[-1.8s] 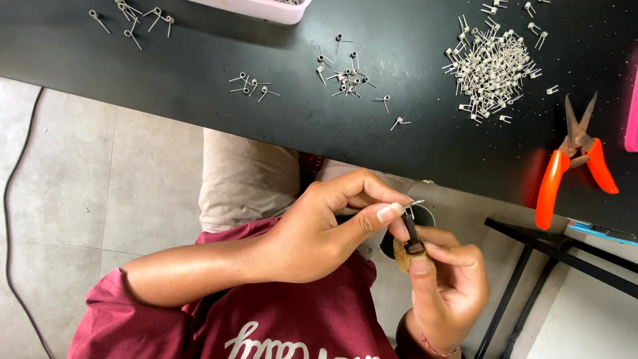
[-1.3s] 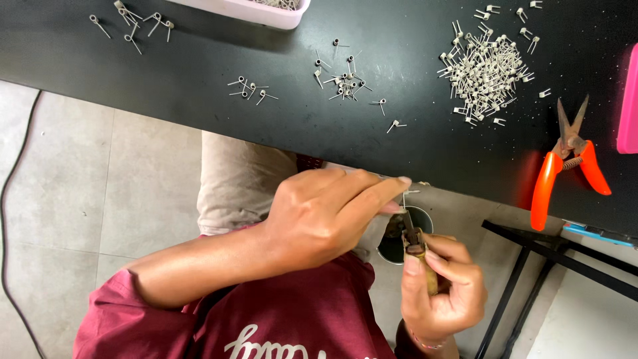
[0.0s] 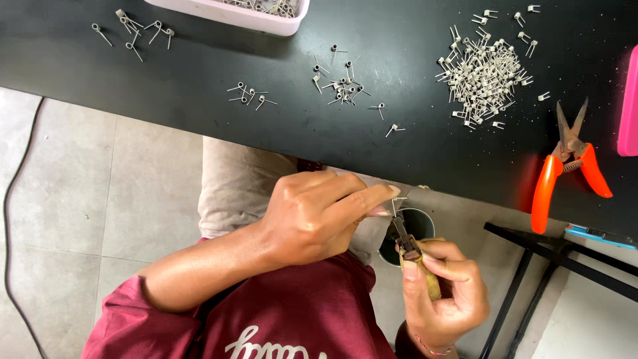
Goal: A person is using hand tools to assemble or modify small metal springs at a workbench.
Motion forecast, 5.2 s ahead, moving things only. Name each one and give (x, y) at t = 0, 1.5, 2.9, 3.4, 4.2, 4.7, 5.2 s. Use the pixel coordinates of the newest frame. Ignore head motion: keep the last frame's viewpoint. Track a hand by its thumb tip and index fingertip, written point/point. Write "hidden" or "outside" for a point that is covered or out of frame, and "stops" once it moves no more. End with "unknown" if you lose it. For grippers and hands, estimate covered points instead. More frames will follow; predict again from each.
pliers with yellow wrapped handles: (413, 257) (420, 254) (413, 244) (416, 251) (422, 266) stops
small red and black screwdriver: (369, 204) (381, 217) (370, 206) (369, 210) (369, 212) (368, 210) (371, 223)
small metal coil spring: (395, 201) (407, 216) (400, 204) (405, 211) (411, 219) (410, 218) (407, 233)
left hand: (378, 197)/(390, 191) (394, 226)/(398, 213) (382, 198)/(400, 208) (381, 209)/(408, 199) (402, 216)/(403, 213) (402, 215)/(402, 212) (399, 235)/(402, 221)
right hand: (409, 264)/(425, 267) (419, 262)/(437, 262) (413, 252)/(429, 251) (415, 257)/(432, 259) (424, 274)/(439, 275) (424, 274)/(439, 273) (434, 281)/(441, 271)

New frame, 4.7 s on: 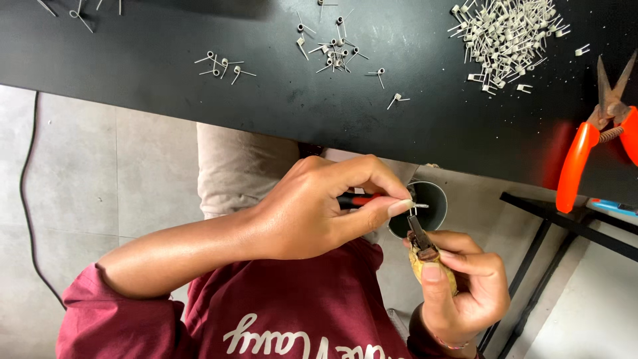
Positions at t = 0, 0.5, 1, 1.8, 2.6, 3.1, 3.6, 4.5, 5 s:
pliers with yellow wrapped handles: (428, 256) (425, 261) (431, 282) (411, 273) (421, 254) (412, 276) (411, 272) (398, 271) (408, 269)
small red and black screwdriver: (363, 201) (365, 217) (373, 267) (359, 259) (333, 247) (331, 241) (345, 226) (349, 223) (350, 227)
small metal coil spring: (413, 206) (409, 224) (395, 289) (369, 266) (378, 265) (395, 261) (411, 237) (406, 230) (410, 233)
left hand: (401, 207)/(402, 202) (396, 231)/(401, 214) (385, 280)/(390, 272) (375, 265)/(375, 271) (365, 262)/(384, 222) (378, 262)/(371, 269) (394, 235)/(382, 242) (395, 225)/(386, 232) (396, 231)/(392, 237)
right hand: (429, 266)/(446, 264) (440, 274)/(448, 263) (445, 300)/(451, 276) (410, 291)/(424, 277) (420, 265)/(432, 256) (425, 293)/(432, 280) (414, 291)/(434, 280) (410, 288)/(426, 276) (413, 285)/(435, 277)

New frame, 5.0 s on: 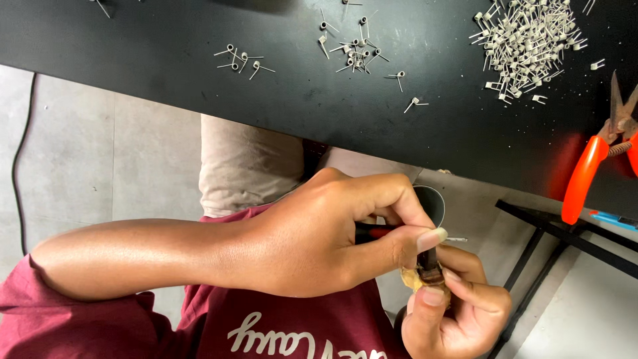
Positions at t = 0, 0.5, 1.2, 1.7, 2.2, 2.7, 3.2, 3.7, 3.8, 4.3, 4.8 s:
pliers with yellow wrapped handles: (427, 275) (421, 289) (427, 350) (439, 344) (459, 349) (456, 348) (451, 317) (446, 268) (408, 219) (385, 225) (385, 225)
small red and black screwdriver: (383, 233) (374, 246) (379, 297) (379, 283) (387, 270) (390, 276) (392, 260) (377, 269) (371, 261) (397, 232) (468, 178)
orange-handled snips: (613, 139) (613, 139) (613, 139) (613, 139) (613, 139) (613, 139) (613, 139) (613, 139) (613, 139) (613, 139) outside
small metal coil spring: (437, 240) (430, 267) (418, 295) (409, 317) (419, 316) (415, 325) (418, 296) (422, 311) (425, 300) (464, 255) (552, 191)
left hand: (434, 240)/(426, 245) (424, 264)/(409, 269) (395, 354)/(404, 319) (389, 358)/(423, 318) (415, 325)/(422, 311) (413, 313)/(427, 318) (419, 308)/(445, 298) (411, 311)/(427, 298) (415, 292)/(432, 284) (454, 252)/(467, 242) (542, 202)/(549, 185)
right hand: (432, 292)/(454, 284) (441, 302)/(445, 285) (407, 352)/outside (411, 318)/outside (432, 338)/(471, 346) (424, 333)/(456, 337) (422, 309)/(455, 304) (422, 252)/(445, 256) (379, 226)/(401, 201) (622, 192)/outside outside

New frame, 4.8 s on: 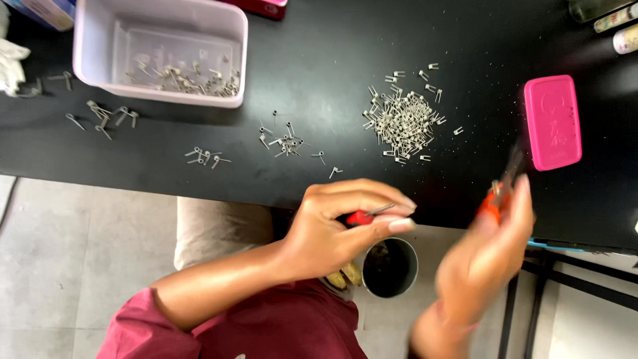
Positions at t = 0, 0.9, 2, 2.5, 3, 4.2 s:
small red and black screwdriver: (360, 217) (379, 204) (416, 139) (280, 215) (287, 241) (304, 238)
orange-handled snips: (500, 191) (414, 246) (498, 177) (478, 165) stops
small metal coil spring: (410, 218) (434, 205) (459, 130) hidden hidden hidden
small metal coil spring: (335, 171) (335, 171) hidden (334, 173) (342, 214) (353, 237)
left hand: (405, 226)/(408, 214) (426, 203)/(418, 217) (407, 140)/(428, 111) (316, 203)/(329, 188) (309, 237)/(327, 220) (336, 235)/(340, 243)
right hand: (495, 214)/(524, 186) (413, 272)/(433, 238) (484, 177)/(531, 151) (355, 175)/(356, 167) (350, 206)/(353, 213) (326, 264)/(333, 256)

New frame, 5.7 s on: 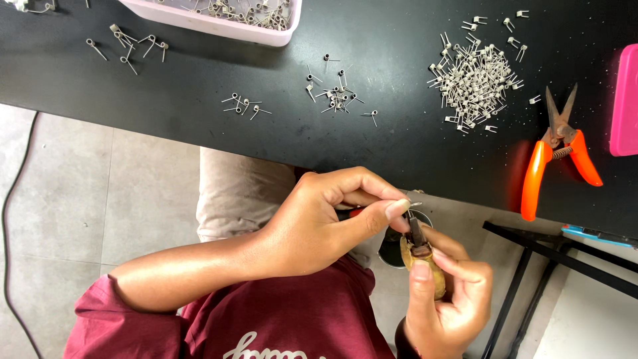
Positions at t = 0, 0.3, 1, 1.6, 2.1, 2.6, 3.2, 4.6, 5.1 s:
pliers with yellow wrapped handles: (420, 254) (415, 255) (413, 264) (413, 258) (414, 260) (412, 259) (420, 265) (412, 280) (414, 284)
small red and black screwdriver: (357, 211) (358, 208) (351, 223) (359, 223) (367, 226) (361, 225) (372, 219) (363, 232) (361, 238)
small metal coil spring: (409, 205) (401, 201) (402, 219) (403, 216) (410, 222) (404, 220) (411, 216) (408, 234) (404, 241)
left hand: (399, 207)/(402, 211) (392, 207)/(403, 172) (384, 221)/(397, 221) (386, 221)/(402, 219) (393, 222)/(400, 227) (386, 221)/(402, 220) (389, 220)/(409, 208) (374, 239)/(396, 226) (372, 242)/(399, 222)
right hand: (419, 265)/(437, 265) (416, 266)/(436, 264) (424, 273)/(436, 263) (412, 272)/(430, 267) (427, 274)/(439, 261) (421, 273)/(432, 267) (415, 277)/(440, 277) (413, 296)/(434, 294) (412, 303)/(436, 298)

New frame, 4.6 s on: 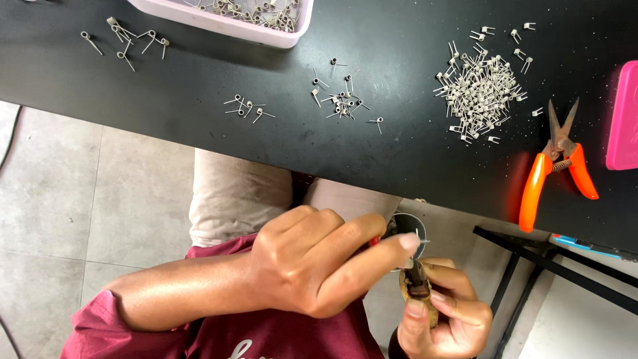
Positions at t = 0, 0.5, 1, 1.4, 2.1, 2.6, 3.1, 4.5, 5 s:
pliers with yellow wrapped handles: (418, 289) (419, 293) (419, 289) (423, 291) (419, 278) (422, 285) (415, 273) (415, 280) (413, 271)
small red and black screwdriver: (374, 241) (371, 247) (368, 247) (378, 260) (361, 252) (369, 252) (357, 239) (366, 250) (354, 244)
small metal coil spring: (416, 242) (411, 249) (406, 252) (414, 259) (406, 247) (411, 255) (403, 240) (405, 252) (399, 248)
left hand: (385, 249)/(408, 236) (383, 252)/(410, 231) (383, 246)/(403, 246) (402, 276)/(401, 247) (382, 239)/(404, 254) (396, 269)/(403, 244) (384, 232)/(398, 238) (386, 253)/(405, 249) (384, 238)/(366, 276)
right hand: (416, 305)/(437, 302) (415, 311)/(439, 306) (417, 306)/(439, 300) (424, 307)/(441, 296) (418, 293)/(437, 286) (422, 302)/(439, 294) (416, 287)/(436, 281) (416, 296)/(436, 290) (431, 272)/(430, 250)

